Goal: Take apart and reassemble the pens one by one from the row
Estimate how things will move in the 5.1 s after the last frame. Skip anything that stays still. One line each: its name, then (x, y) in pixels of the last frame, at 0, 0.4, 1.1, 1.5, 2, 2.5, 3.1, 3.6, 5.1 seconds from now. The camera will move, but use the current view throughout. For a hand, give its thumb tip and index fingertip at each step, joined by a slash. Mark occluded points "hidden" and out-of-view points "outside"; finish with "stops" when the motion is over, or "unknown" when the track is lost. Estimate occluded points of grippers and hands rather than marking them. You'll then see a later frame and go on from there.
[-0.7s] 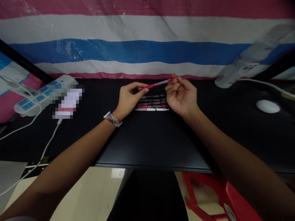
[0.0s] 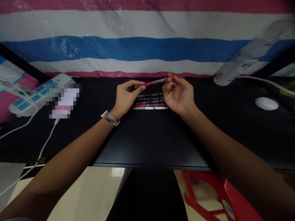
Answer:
pink pen: (153, 82) (155, 83) (151, 87) (151, 93) (150, 95) (151, 99) stops
white pen with gray grip: (150, 108) (150, 108) (150, 108) (150, 108) (150, 108) (150, 108) (150, 108) (150, 108) (148, 122)
left hand: (147, 87)/(146, 85) (148, 87)/(146, 85) (142, 88)/(142, 87) (140, 93)/(144, 93) (139, 94)/(142, 95) (139, 89)/(141, 90) (143, 90)/(146, 94) (143, 94)/(146, 96) (143, 91)/(144, 95)
right hand: (172, 73)/(169, 75) (173, 72)/(169, 75) (160, 84)/(161, 85) (160, 91)/(157, 94) (158, 92)/(157, 95) (163, 84)/(159, 86) (161, 89)/(156, 88) (162, 94)/(157, 93) (148, 128)/(147, 130)

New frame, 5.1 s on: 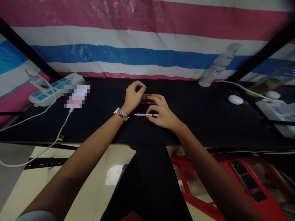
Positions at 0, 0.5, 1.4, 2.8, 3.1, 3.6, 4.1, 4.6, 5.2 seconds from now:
white pen with gray grip: (147, 115) (153, 81) (147, 83) (148, 81) (149, 81) (152, 79) (153, 80) (150, 83) (150, 84)
left hand: (144, 87)/(145, 90) (150, 81)/(150, 82) (143, 82)/(143, 79) (138, 79)/(137, 79) (135, 80)/(135, 78) (136, 79)/(135, 79) (136, 78)/(135, 80) (140, 78)/(138, 84) (142, 82)/(142, 80)
right hand: (148, 115)/(147, 117) (154, 80)/(158, 85) (156, 82)/(156, 82) (161, 78)/(162, 79) (163, 77)/(163, 79) (166, 78)/(166, 77) (169, 79)/(169, 78) (162, 80)/(163, 80) (160, 80)/(160, 81)

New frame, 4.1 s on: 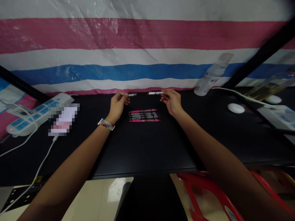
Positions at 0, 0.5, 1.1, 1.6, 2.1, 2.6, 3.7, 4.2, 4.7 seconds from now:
left hand: (128, 94)/(127, 97) (131, 95)/(130, 101) (134, 98)/(134, 96) (133, 96)/(135, 96) (136, 102)/(136, 94) (135, 98)/(136, 98) stops
right hand: (163, 92)/(162, 91) (155, 95)/(156, 95) (153, 96)/(154, 95) (153, 96)/(154, 95) (153, 97)/(154, 95) (152, 96)/(154, 95) (156, 90)/(152, 91) (157, 91)/(155, 89) (159, 88)/(157, 86)

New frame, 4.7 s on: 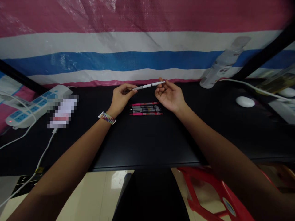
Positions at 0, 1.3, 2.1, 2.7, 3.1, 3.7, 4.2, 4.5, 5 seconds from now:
white pen with gray grip: (148, 86) (147, 85) (148, 86) (149, 87) (148, 86) (146, 89) (145, 95) (144, 102) (144, 103)
left hand: (137, 91)/(136, 87) (137, 89)/(136, 87) (138, 91)/(137, 89) (139, 91)/(137, 89) (139, 91)/(136, 89) (138, 91)/(135, 90) (139, 95)/(139, 95) (138, 99)/(139, 99) (138, 101)/(141, 102)
right hand: (162, 79)/(160, 76) (162, 79)/(160, 75) (163, 80)/(160, 78) (163, 81)/(160, 76) (163, 79)/(160, 76) (160, 78)/(160, 78) (152, 88)/(150, 89) (149, 97)/(147, 99) (151, 99)/(149, 101)

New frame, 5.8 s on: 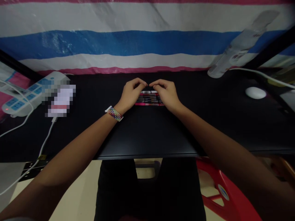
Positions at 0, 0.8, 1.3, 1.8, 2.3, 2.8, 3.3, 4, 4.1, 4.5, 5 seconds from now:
pink pen: (149, 104) (149, 104) (149, 104) (146, 119) (146, 118) (148, 112) (147, 79) (147, 82) (146, 82) (147, 79) (150, 77)
left hand: (145, 83)/(146, 87) (143, 91)/(146, 94) (139, 90)/(142, 92) (139, 90)/(142, 91) (144, 87)/(145, 91) (146, 86)/(145, 92) (143, 80)/(142, 79) (143, 78)/(138, 85) (141, 76)/(137, 85) (145, 77)/(138, 81) (143, 74)/(138, 78)
right hand: (152, 84)/(148, 87) (153, 93)/(148, 95) (150, 100)/(147, 107) (150, 117)/(145, 116) (149, 118)/(148, 118) (152, 112)/(151, 114) (154, 73)/(160, 78) (151, 80)/(158, 80) (150, 81)/(157, 81) (152, 79)/(156, 77) (154, 78)/(160, 76)

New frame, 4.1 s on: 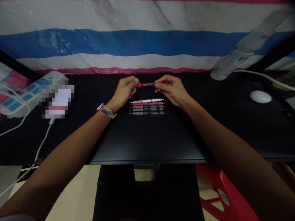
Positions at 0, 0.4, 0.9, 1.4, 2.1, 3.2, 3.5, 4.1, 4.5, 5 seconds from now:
pink pen: (147, 85) (148, 81) (151, 79) (151, 79) (148, 78) (152, 77) (152, 78) (147, 81) stops
left hand: (142, 77)/(137, 87) (146, 79)/(139, 83) (144, 75)/(138, 79) (141, 75)/(137, 81) (136, 81)/(136, 77) (131, 78)/(131, 80) (132, 77)/(131, 82) (135, 76)/(134, 89) (140, 85)/(137, 77) (138, 80)/(133, 76)
right hand: (152, 83)/(159, 83) (153, 81)/(158, 78) (155, 80)/(161, 78) (155, 80)/(161, 77) (164, 77)/(167, 76) (176, 74)/(176, 74) (176, 74)/(176, 74) (158, 79)/(159, 77) (159, 78)/(160, 76) (156, 77)/(158, 77)

